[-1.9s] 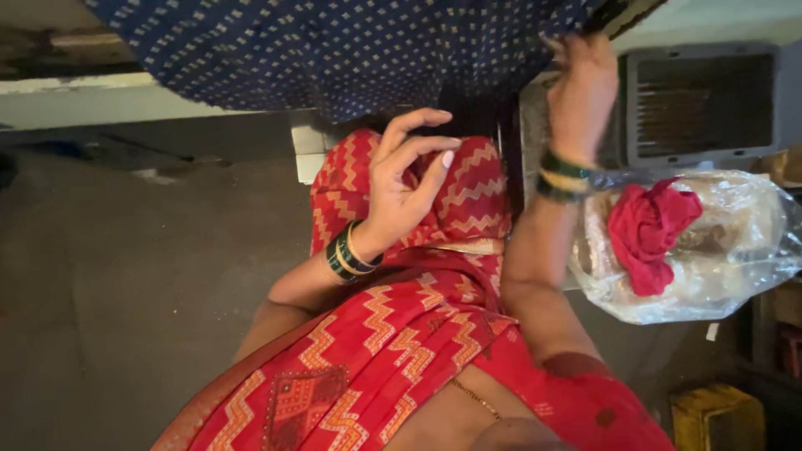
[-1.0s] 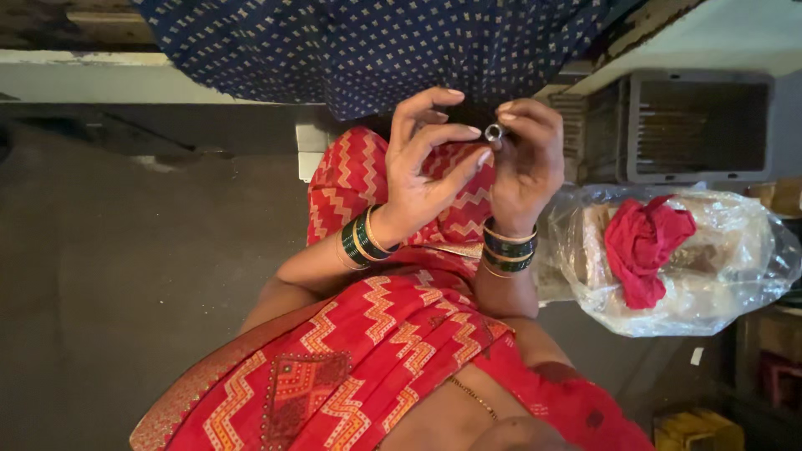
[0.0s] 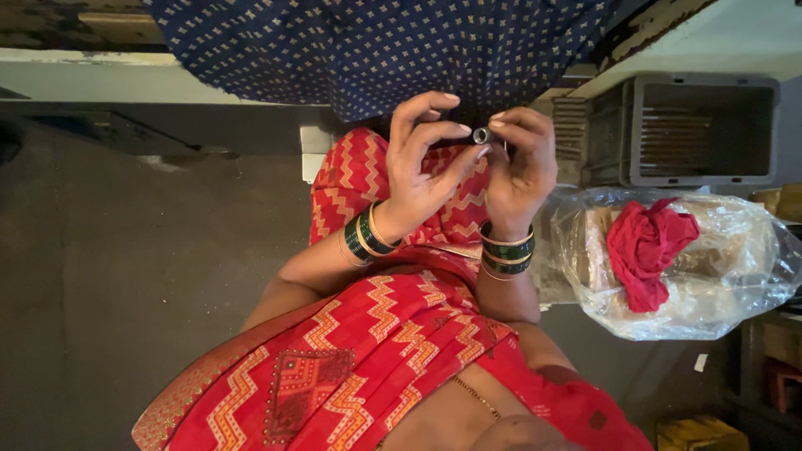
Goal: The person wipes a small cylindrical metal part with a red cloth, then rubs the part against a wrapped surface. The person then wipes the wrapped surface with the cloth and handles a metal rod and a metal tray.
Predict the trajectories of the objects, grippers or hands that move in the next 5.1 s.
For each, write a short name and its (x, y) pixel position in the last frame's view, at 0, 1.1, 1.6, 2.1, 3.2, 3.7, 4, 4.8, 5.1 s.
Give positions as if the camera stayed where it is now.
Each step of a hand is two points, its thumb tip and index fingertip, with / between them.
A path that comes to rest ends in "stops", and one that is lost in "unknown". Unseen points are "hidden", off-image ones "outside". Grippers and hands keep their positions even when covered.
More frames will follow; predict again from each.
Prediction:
small dark cylindrical metal tube: (481, 135) (510, 123) (524, 127) (545, 144) (559, 109) (551, 84) (546, 81) (539, 80) (545, 68)
left hand: (482, 148)/(462, 129) (506, 139)/(510, 111) (526, 138)/(521, 115) (549, 153)/(544, 131) (562, 118)/(555, 94) (548, 93)/(533, 72) (544, 89)/(531, 72) (542, 88)/(525, 74) (537, 85)/(520, 72)
right hand: (488, 141)/(498, 126) (517, 140)/(523, 121) (513, 144)/(526, 122) (534, 147)/(537, 128) (550, 125)/(545, 104) (546, 112)/(546, 91) (534, 118)/(542, 99) (523, 125)/(541, 103) (528, 119)/(542, 99)

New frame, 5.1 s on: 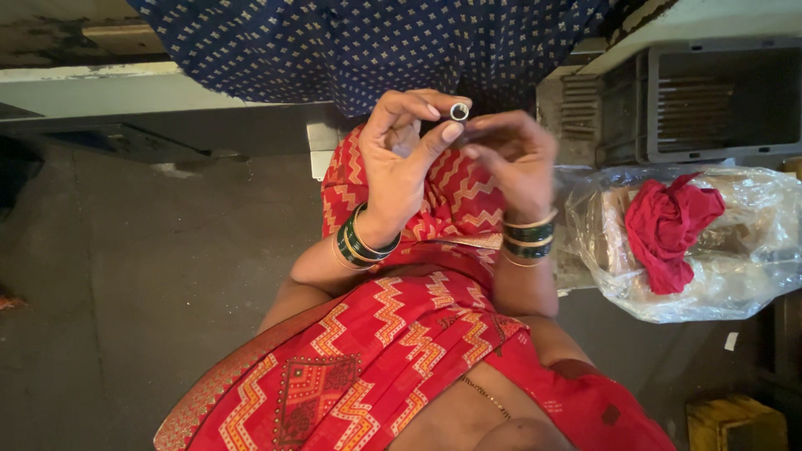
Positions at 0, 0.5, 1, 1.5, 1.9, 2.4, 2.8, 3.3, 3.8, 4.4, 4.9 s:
small dark cylindrical metal tube: (460, 113) (483, 125) (496, 122) (500, 122) (503, 123) (505, 117) (505, 114) (495, 120) stops
left hand: (455, 130)/(433, 118) (477, 140)/(458, 129) (491, 135)/(471, 123) (498, 136)/(480, 116) (498, 137)/(486, 109) (502, 130)/(491, 99) (503, 129)/(492, 99) (491, 134)/(481, 107) (486, 134)/(474, 106) (475, 114)/(467, 89) (479, 128)/(471, 105)
right hand: (471, 151)/(483, 131) (624, 117)/(667, 95) (470, 145)/(492, 117) (480, 141)/(506, 122) (483, 143)/(508, 126) (491, 134)/(508, 117) (494, 132)/(508, 115) (488, 138)/(496, 116) (490, 136)/(491, 114) (491, 141)/(492, 116) (486, 142)/(489, 117)

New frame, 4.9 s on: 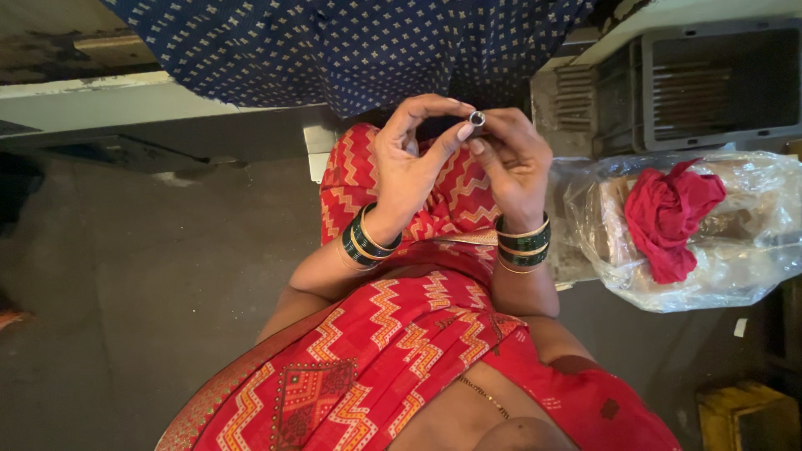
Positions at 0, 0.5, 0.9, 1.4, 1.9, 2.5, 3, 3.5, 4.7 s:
small dark cylindrical metal tube: (477, 120) (474, 123) (477, 131) (480, 127) (480, 122) (479, 133) (472, 134) (471, 136) (506, 143)
left hand: (464, 129)/(455, 106) (460, 131)/(451, 106) (456, 129)/(456, 106) (463, 131)/(459, 104) (469, 134)/(463, 105) (477, 144)/(459, 120) (476, 151)/(472, 135) (468, 156)/(479, 142) (465, 145)/(453, 128)
right hand: (474, 142)/(475, 118) (470, 146)/(475, 119) (480, 136)/(485, 116) (488, 132)/(493, 113) (477, 136)/(480, 114) (469, 148)/(464, 128) (479, 152)/(473, 128) (476, 154)/(472, 130) (506, 154)/(508, 138)

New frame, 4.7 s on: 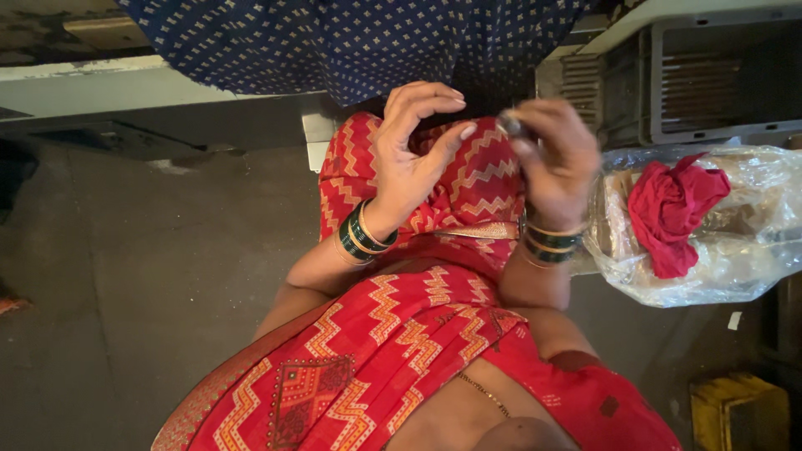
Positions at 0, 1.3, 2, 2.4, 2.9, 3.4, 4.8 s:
small dark cylindrical metal tube: (510, 125) (473, 123) (498, 146) (497, 157) (463, 173) (463, 180) (456, 168)
left hand: (469, 127)/(456, 107) (454, 136)/(462, 111) (482, 164)/(475, 139) (485, 172)/(474, 152) (453, 188)/(441, 169) (453, 190)/(440, 174) (457, 178)/(452, 160)
right hand: (511, 137)/(513, 120) (471, 136)/(484, 116) (489, 141)/(513, 139) (487, 152)/(514, 145) (454, 169)/(478, 164) (456, 175)/(477, 173) (453, 173)/(467, 166)

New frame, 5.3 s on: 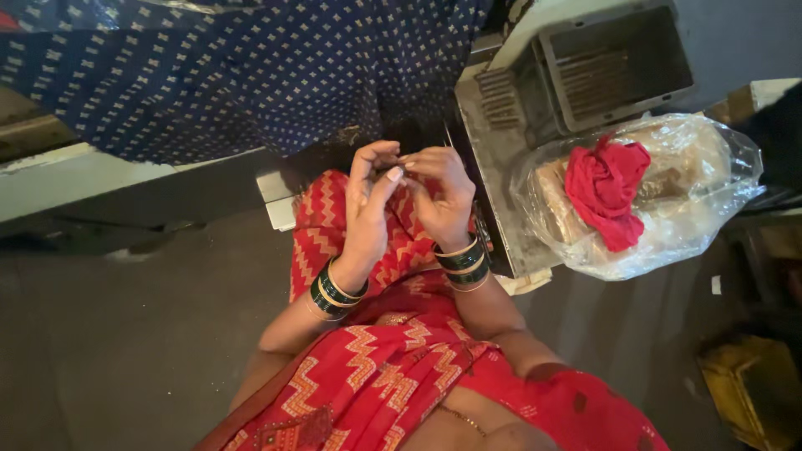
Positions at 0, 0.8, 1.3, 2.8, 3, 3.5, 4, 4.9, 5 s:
small dark cylindrical metal tube: (403, 163) (403, 148) (444, 132) (431, 135) (428, 135) (419, 138) (393, 135) (413, 137) (414, 142)
left hand: (396, 172)/(394, 148) (373, 135)/(376, 123) (408, 151)/(408, 150) (424, 153)/(420, 132) (420, 150)/(425, 133) (419, 149)/(409, 133) (380, 126)/(355, 98) (389, 133)/(367, 110) (401, 141)/(373, 116)
right hand: (407, 176)/(411, 166) (408, 155)/(416, 143) (438, 140)/(453, 123) (434, 151)/(440, 128) (436, 152)/(439, 131) (428, 158)/(432, 136) (408, 164)/(418, 139) (422, 151)/(438, 128) (421, 155)/(429, 130)

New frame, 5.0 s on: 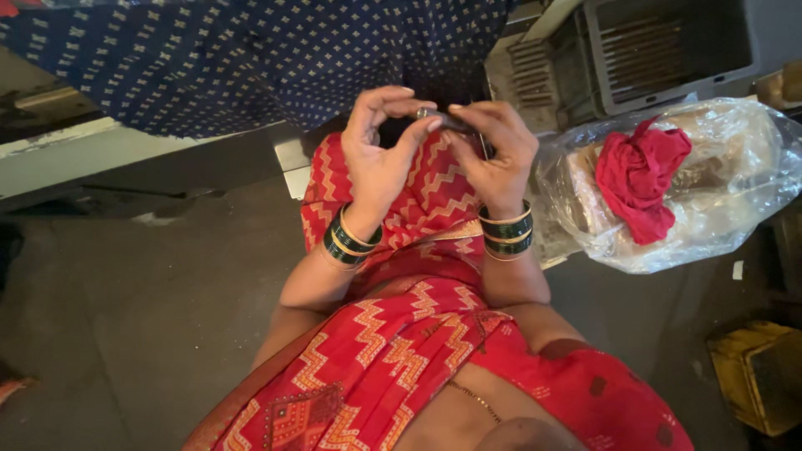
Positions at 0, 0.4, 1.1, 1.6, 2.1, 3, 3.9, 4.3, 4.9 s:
small dark cylindrical metal tube: (445, 120) (447, 131) (493, 105) (502, 97) (502, 96) (510, 100) (507, 101) (477, 104) (466, 110)
left hand: (432, 119)/(407, 93) (457, 137)/(440, 123) (462, 138)/(449, 123) (457, 139)/(451, 135) (460, 146)/(452, 141) (462, 151)/(456, 145) (460, 140)/(459, 132) (463, 131)/(462, 111) (472, 121)/(466, 100)
right hand: (450, 133)/(461, 109) (455, 133)/(452, 111) (475, 106)/(494, 90) (486, 98)/(504, 87) (487, 99)/(505, 89) (496, 105)/(513, 94) (488, 104)/(501, 87) (470, 112)/(474, 88) (470, 119)/(470, 93)

